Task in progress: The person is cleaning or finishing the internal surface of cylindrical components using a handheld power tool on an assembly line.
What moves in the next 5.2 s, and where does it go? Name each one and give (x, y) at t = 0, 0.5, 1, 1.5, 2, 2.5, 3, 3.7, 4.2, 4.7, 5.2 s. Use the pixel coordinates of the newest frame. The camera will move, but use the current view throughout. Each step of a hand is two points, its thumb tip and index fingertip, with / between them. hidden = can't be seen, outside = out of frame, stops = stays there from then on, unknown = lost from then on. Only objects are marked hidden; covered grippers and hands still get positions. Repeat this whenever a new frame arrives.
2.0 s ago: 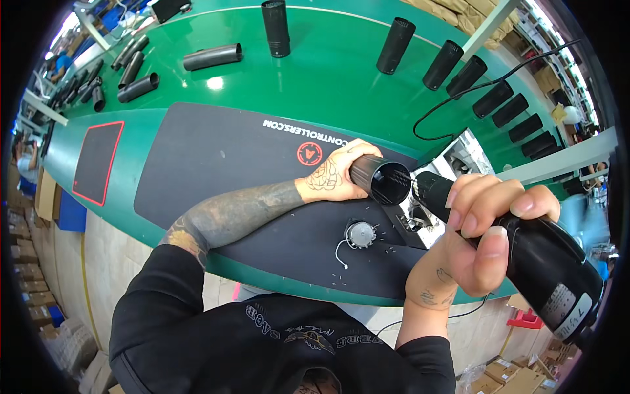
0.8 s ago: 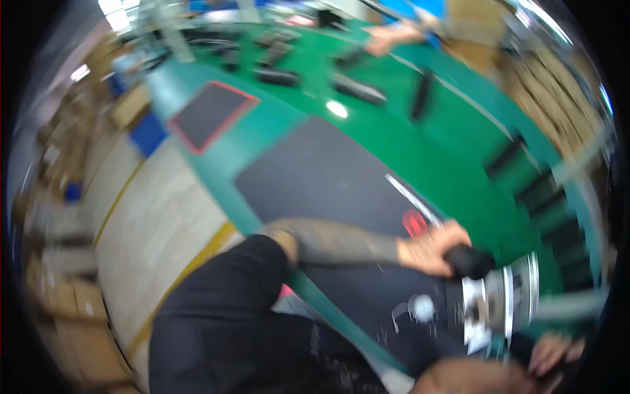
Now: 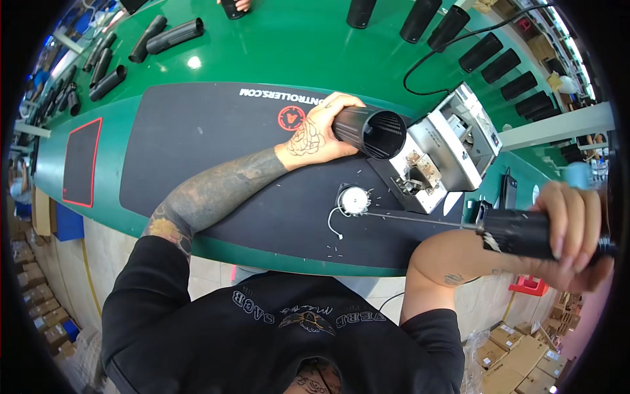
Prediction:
black electric screwdriver: (546, 236) (518, 190) (529, 178) (523, 170) (526, 170) (530, 184) (558, 196) (536, 224) (541, 288) (506, 182) (490, 177)
black perforated tube: (369, 131) (368, 128) (366, 124) (366, 123) (367, 122) (367, 121) (372, 120) (369, 110) (359, 120) stops
right hand: (596, 275)/(606, 232) (549, 264)/(574, 177) (547, 193)/(561, 128) (546, 201)/(559, 121) (544, 207)/(559, 120) (521, 184)/(535, 117) (576, 248)/(594, 173) (559, 298)/(587, 210) (557, 356)/(577, 327) (527, 258)/(567, 168) (499, 254)/(545, 157)

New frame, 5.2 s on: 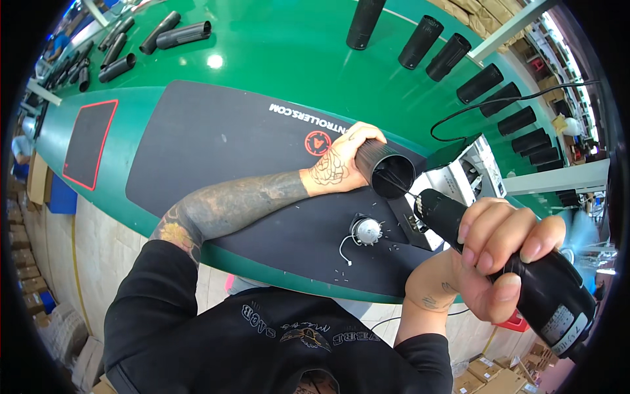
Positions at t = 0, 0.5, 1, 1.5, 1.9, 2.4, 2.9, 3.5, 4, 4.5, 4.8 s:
black electric screwdriver: (507, 264) (510, 338) (544, 351) (554, 307) (550, 320) (541, 329) (539, 310) (539, 314) (553, 303) (569, 306) (567, 351)
black perforated tube: (385, 169) (373, 173) (385, 158) (399, 180) (401, 182) (398, 190) (397, 179) (392, 170) (393, 165) (417, 175) (421, 151)
left hand: (378, 174)/(383, 142) (372, 175)/(377, 137) (372, 168)/(386, 129) (386, 183)/(393, 142) (381, 182)/(393, 141) (381, 181)/(394, 148) (383, 176)/(388, 142) (380, 169)/(384, 134) (380, 172)/(385, 135) (385, 174)/(398, 141) (363, 141)/(387, 110)
right hand: (505, 305)/(539, 256) (495, 357)/(535, 313) unknown

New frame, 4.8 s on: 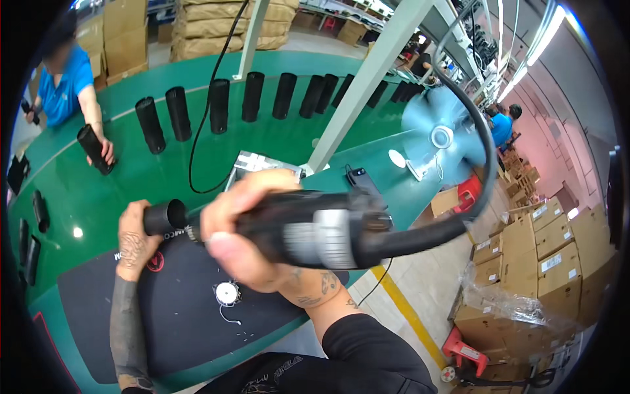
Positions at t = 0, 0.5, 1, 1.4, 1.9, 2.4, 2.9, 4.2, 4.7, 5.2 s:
black electric screwdriver: (285, 229) (327, 205) (373, 212) (376, 218) (252, 250) (281, 242) (219, 249) (237, 237) (323, 226) (292, 195)
black perforated tube: (164, 218) (83, 228) (68, 227) stops
black perforated tube: (150, 125) (150, 125) (136, 128) (136, 155) (169, 234) (185, 250) (185, 249) (178, 241) (182, 244) (165, 234)
left hand: (155, 234)/(149, 206) (88, 231)/(78, 207) (150, 139)/(130, 139) (150, 167)/(137, 163) (181, 255)/(163, 230) (186, 259)/(174, 234) (190, 258)/(177, 233) (182, 254)/(167, 229) (184, 254)/(169, 229) (187, 240)/(171, 217)
right hand: (217, 238)/(238, 197) (349, 230)/(349, 159) (426, 231)/(424, 189) (416, 248)/(418, 200) (265, 277)/(268, 216) (328, 243)/(303, 188) (253, 283)/(239, 234) (257, 248)/(245, 204) (377, 216)/(358, 184) (374, 230)/(364, 189)

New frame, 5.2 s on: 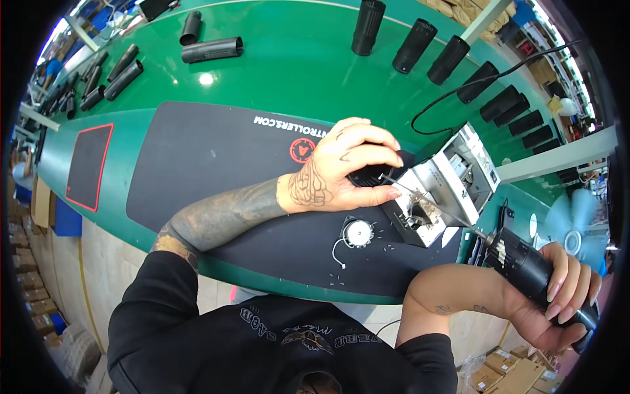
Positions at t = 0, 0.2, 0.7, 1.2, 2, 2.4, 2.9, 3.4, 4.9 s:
black electric screwdriver: (541, 281) (546, 308) (572, 324) (572, 329) (571, 314) (522, 310) (496, 305) (489, 317) hidden
black perforated tube: (370, 169) (366, 165) (385, 157) (392, 165) (386, 175) (370, 186) (373, 181) (369, 180) (390, 197)
left hand: (387, 194)/(397, 160) (390, 205)/(396, 192) (402, 203)/(404, 191) (404, 206)/(410, 196) (398, 219)/(405, 204) (379, 207)/(397, 156) (373, 198)/(393, 159) (370, 197)/(388, 159) (384, 230)/(397, 187)

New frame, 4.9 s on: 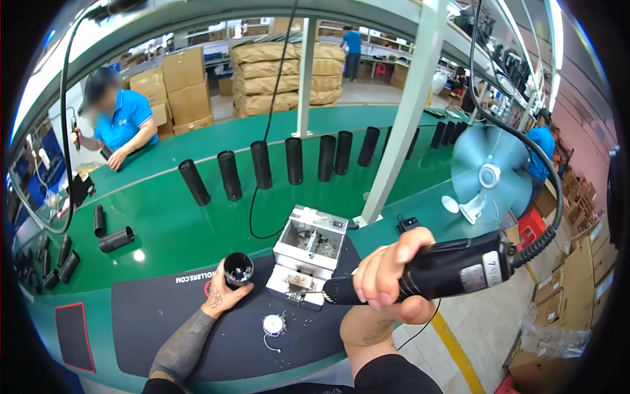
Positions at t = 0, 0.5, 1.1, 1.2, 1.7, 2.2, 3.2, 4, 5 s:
black electric screwdriver: (418, 274) (269, 273) (283, 274) (287, 282) (210, 273) (211, 269) (286, 277) (197, 270) (272, 267)
black perforated tube: (237, 270) (229, 272) (222, 276) (222, 276) (222, 274) (222, 275) (218, 276) (215, 270) (149, 243)
left hand: (247, 288)/(237, 264) (237, 279)/(227, 259) (229, 281)/(219, 263) (229, 281)/(219, 263) (228, 278)/(218, 261) (227, 279)/(219, 261) (226, 277)/(215, 261) (225, 275)/(212, 259) (198, 237)/(189, 220)
right hand: (395, 306)/(409, 255) (273, 289)/(273, 263) (286, 271)/(287, 240) (292, 284)/(289, 255) (214, 279)/(208, 261) (206, 271)/(212, 254) (291, 277)/(290, 244) (196, 273)/(195, 259) (279, 273)/(279, 232)

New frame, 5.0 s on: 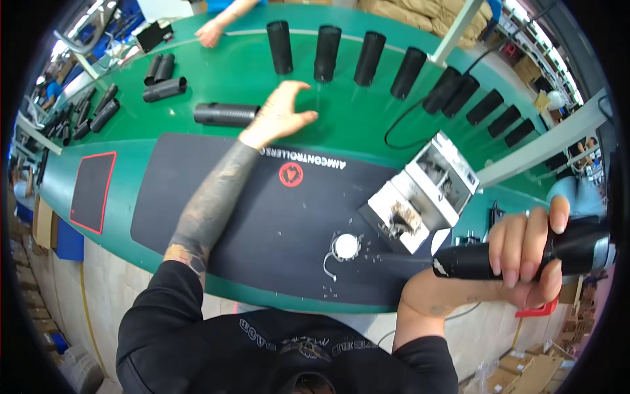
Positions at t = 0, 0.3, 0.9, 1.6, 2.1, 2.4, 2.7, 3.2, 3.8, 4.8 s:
black electric screwdriver: (522, 256) (570, 279) (572, 294) (442, 240) (424, 217) (427, 212) (488, 285) (477, 239) (437, 219) (490, 278)
black perforated tube: (327, 53) (327, 53) (353, 133) (353, 164) (353, 187) (350, 184) (348, 164) (350, 176) (350, 181) (352, 164)
left hand: (309, 112)/(305, 87) (356, 74)/(330, 61) (367, 155)/(353, 124) unknown

